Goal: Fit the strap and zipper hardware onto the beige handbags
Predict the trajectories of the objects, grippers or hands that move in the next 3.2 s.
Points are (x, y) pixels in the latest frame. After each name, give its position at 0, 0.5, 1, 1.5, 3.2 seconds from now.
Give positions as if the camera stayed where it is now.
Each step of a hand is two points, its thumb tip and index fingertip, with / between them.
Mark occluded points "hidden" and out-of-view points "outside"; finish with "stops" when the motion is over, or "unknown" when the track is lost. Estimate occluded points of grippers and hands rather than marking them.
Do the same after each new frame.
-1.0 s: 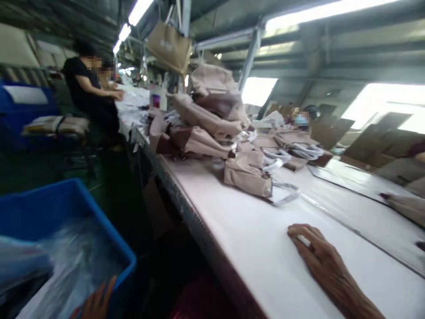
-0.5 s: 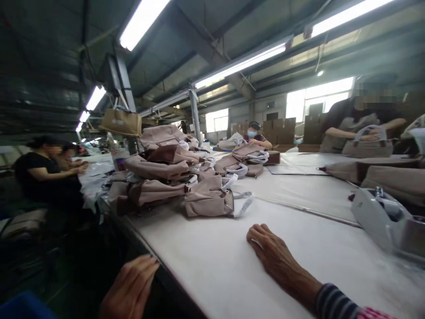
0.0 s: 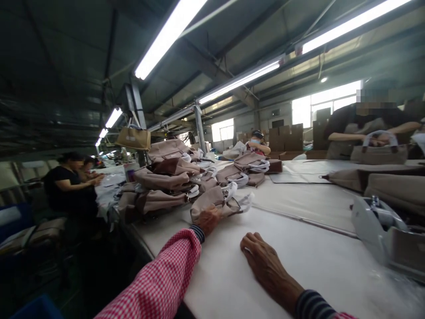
beige handbag with white-wrapped handles: (217, 225) (235, 256) (230, 253) (233, 271) (236, 279)
right hand: (246, 247)/(244, 256) outside outside (265, 285)/(270, 295) (265, 257)/(258, 245)

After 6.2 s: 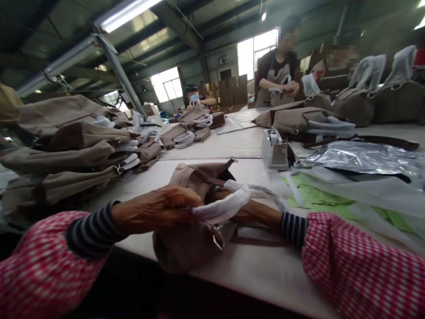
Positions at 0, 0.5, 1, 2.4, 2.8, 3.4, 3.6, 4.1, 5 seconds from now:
beige handbag with white-wrapped handles: (195, 222) (193, 217) (199, 222) (201, 216) (201, 207) (202, 208) (200, 207) stops
left hand: (201, 219)/(195, 227) (167, 189)/(146, 167) (219, 183)/(212, 186) (223, 180)/(221, 184) (220, 176)/(218, 184) (223, 178)/(219, 184) (224, 181)/(219, 186) (222, 182)/(218, 184) (217, 186)/(218, 187)

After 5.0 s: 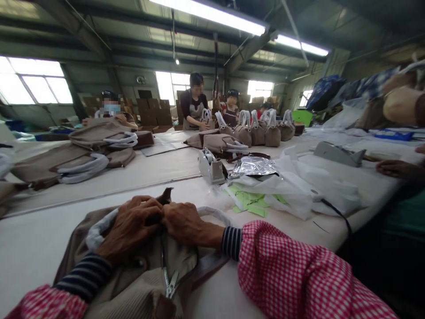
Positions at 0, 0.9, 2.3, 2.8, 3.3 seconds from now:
beige handbag with white-wrapped handles: (136, 264) (137, 269) (141, 275) (139, 272) (135, 279)
right hand: (164, 223)/(164, 220) (237, 197)/(237, 200) (241, 193)/(242, 198) (241, 191)/(245, 196) (252, 202)/(254, 207)

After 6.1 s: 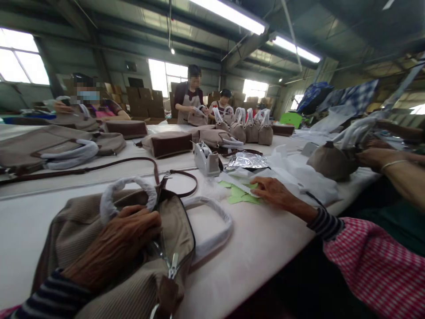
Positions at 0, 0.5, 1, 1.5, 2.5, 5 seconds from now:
beige handbag with white-wrapped handles: (123, 257) (123, 264) (125, 267) (123, 268) (127, 274) (125, 278)
small green paper slip: hidden hidden (233, 197) (233, 197) (163, 211) hidden
left hand: (154, 229)/(154, 236) (157, 226)/(148, 241) (157, 231)/(147, 247) (152, 230)/(148, 244) (153, 228)/(147, 242) (161, 227)/(158, 230)
right hand: (253, 191)/(251, 188) (239, 201)/(238, 207) (243, 197)/(242, 206) (236, 200)/(233, 200) (163, 206)/(163, 210) (148, 216)/(147, 220)

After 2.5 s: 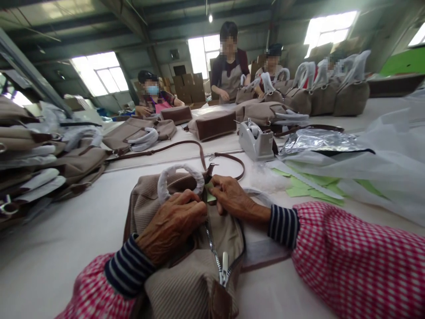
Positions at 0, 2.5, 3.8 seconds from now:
left hand: (203, 211)/(199, 223) (211, 212)/(208, 214) (206, 194)/(204, 201)
right hand: (210, 189)/(211, 194) (197, 197)/(196, 200) (214, 226)/(213, 227)

